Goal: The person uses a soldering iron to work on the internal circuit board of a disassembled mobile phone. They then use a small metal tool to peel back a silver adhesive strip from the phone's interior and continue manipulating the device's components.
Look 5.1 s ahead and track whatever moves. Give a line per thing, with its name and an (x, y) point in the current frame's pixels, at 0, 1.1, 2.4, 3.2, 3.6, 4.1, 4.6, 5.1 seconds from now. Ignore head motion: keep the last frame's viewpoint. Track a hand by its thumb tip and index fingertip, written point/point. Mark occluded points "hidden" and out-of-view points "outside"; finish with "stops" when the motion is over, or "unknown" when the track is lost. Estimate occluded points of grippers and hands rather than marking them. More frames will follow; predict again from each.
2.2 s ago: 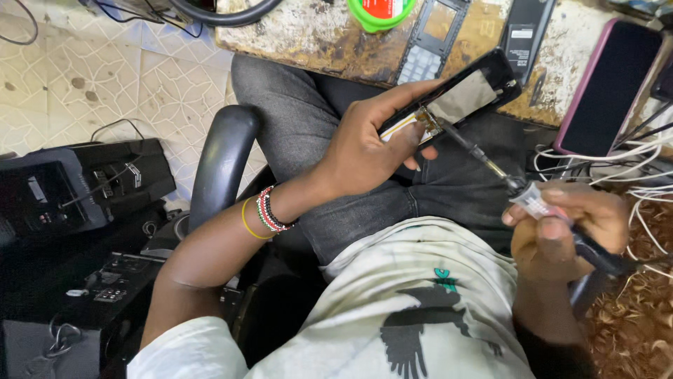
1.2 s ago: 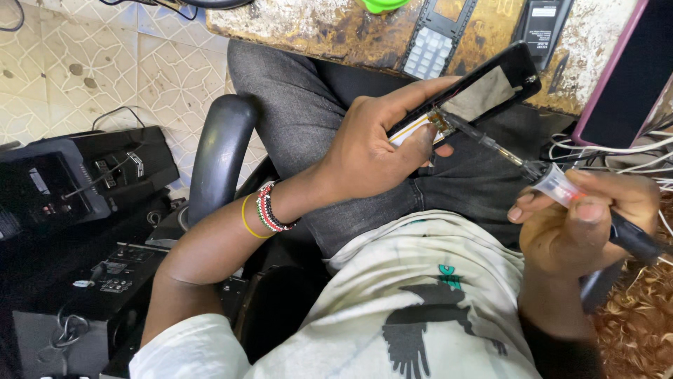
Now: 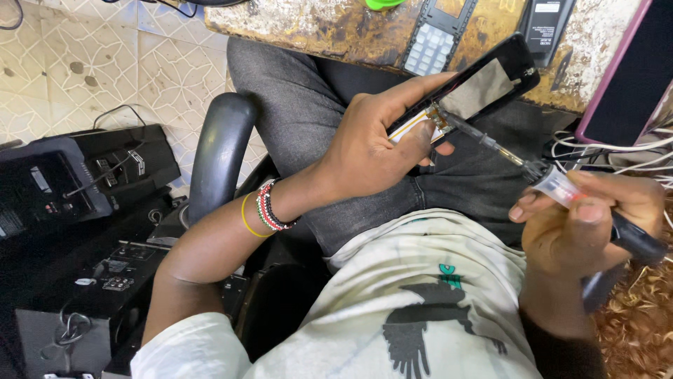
black opened phone body with circuit board: (461, 97) (458, 94) outside outside (430, 69) (403, 104) (402, 108) (441, 141)
soldering iron with clear handle: (549, 181) (545, 178) (586, 185) (600, 197) (636, 203) (622, 211) (643, 234) outside
small white-backed LCD screen: (411, 131) (407, 129) outside (388, 117) hidden hidden hidden (444, 158)
left hand: (427, 123)/(459, 80) (428, 124)/(458, 77) outside (377, 45)/outside (420, 124)/(446, 80) (380, 99)/(386, 92) (383, 100)/(389, 101) (418, 160)/(440, 139)
right hand: (589, 202)/(574, 193) (584, 202)/(579, 180) (625, 223)/(618, 184) (650, 240)/(630, 195) outside/(670, 205) outside/(655, 208) outside/(672, 229) outside

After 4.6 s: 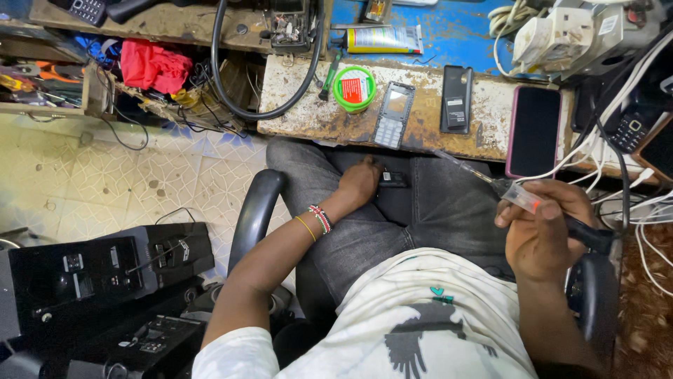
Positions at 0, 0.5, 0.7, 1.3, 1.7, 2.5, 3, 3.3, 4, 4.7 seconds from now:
black opened phone body with circuit board: (390, 179) (405, 179) (365, 132) (349, 123) (369, 149) (387, 181) (382, 169) stops
soldering iron with clear handle: (512, 192) (531, 192) (516, 184) (506, 180) (513, 175) (492, 209) (491, 210) (490, 212) (500, 221) (485, 210)
small white-backed LCD screen: hidden (411, 192) (399, 149) (388, 121) stops
left hand: (375, 174)/(380, 175) (393, 194)/(404, 178) (386, 150)/(387, 137) (373, 132)/(368, 124) (365, 130)/(396, 136) (368, 150)/(419, 183) (365, 144)/(416, 176) stops
right hand: (549, 209)/(533, 190) (572, 209)/(555, 191) (551, 197)/(539, 182) (543, 193)/(530, 177) (513, 186)/(533, 168) (518, 210)/(511, 210) (523, 214)/(505, 207) (514, 211)/(502, 210) (530, 227)/(507, 228) (515, 217)/(498, 207)

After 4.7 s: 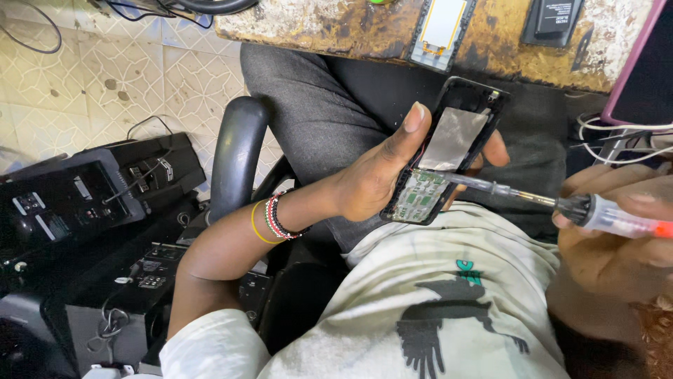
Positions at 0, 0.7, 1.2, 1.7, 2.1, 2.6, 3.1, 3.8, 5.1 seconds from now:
soldering iron with clear handle: (592, 213) (585, 215) (584, 216) (589, 220) (584, 220) (587, 222) (580, 221) stops
right hand: (661, 249)/(613, 206) (659, 259)/(612, 209) (658, 261)/(617, 212) (667, 256)/(617, 223) (662, 266)/(612, 217) (664, 273)/(617, 216) (660, 268)/(609, 217) (656, 268)/(611, 219) (654, 271)/(608, 220)

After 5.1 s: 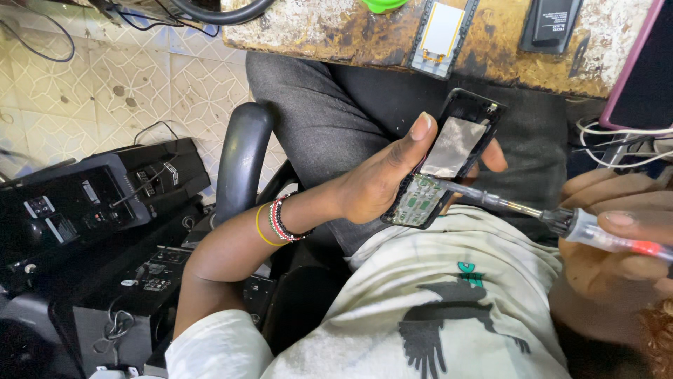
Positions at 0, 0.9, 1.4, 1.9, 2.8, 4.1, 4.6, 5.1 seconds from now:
black opened phone body with circuit board: (443, 160) (431, 156) (429, 165) (441, 159) (438, 157) (437, 162) (435, 163) (434, 155)
soldering iron with clear handle: (575, 224) outside outside (573, 231) (563, 223) outside outside (587, 237)
left hand: (421, 115)/(496, 169) (407, 104)/(484, 154) (403, 114)/(485, 162) (418, 113)/(496, 167) (415, 111)/(492, 164) (416, 108)/(492, 160) (409, 111)/(493, 165) (412, 140)/(459, 150)

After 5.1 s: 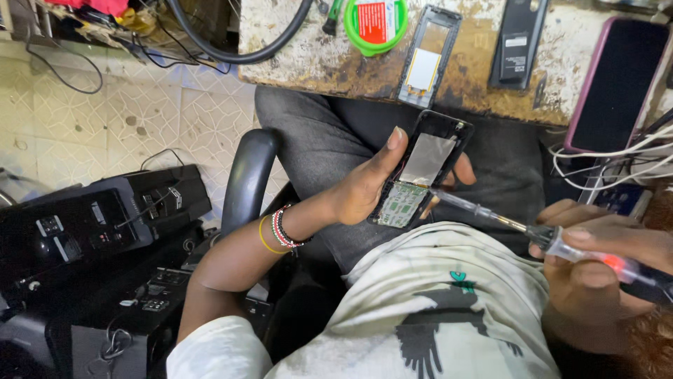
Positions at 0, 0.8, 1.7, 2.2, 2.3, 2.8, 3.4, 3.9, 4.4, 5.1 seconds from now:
soldering iron with clear handle: (554, 241) (548, 241) (541, 241) (540, 241) (544, 243) (542, 241) (542, 242) (539, 241) (543, 239) (540, 244)
left hand: (400, 158)/(442, 167) (395, 126)/(466, 180) stops
right hand: (591, 270)/(575, 241) (589, 277)/(553, 247) (581, 274)/(561, 246) (578, 274)/(561, 245) (581, 277)/(558, 248) (579, 275)/(554, 247) (578, 270)/(552, 241) (578, 274)/(559, 241) (585, 276)/(558, 242) (581, 279)/(558, 248)

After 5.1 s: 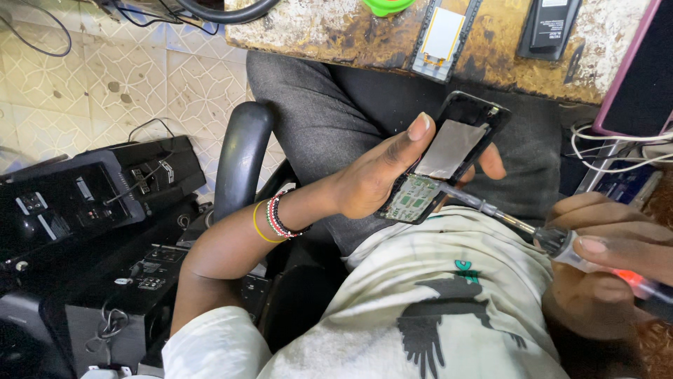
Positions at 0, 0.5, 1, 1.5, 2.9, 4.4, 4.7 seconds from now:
soldering iron with clear handle: (566, 246) (559, 244) (558, 244) (558, 245) (552, 245) (566, 250) (572, 252)
right hand: (613, 290)/(585, 250) (604, 287)/(580, 249) (601, 286)/(576, 250) (597, 286)/(572, 257) (584, 284)/(566, 250) (610, 294)/(573, 256) (618, 295)/(590, 257)

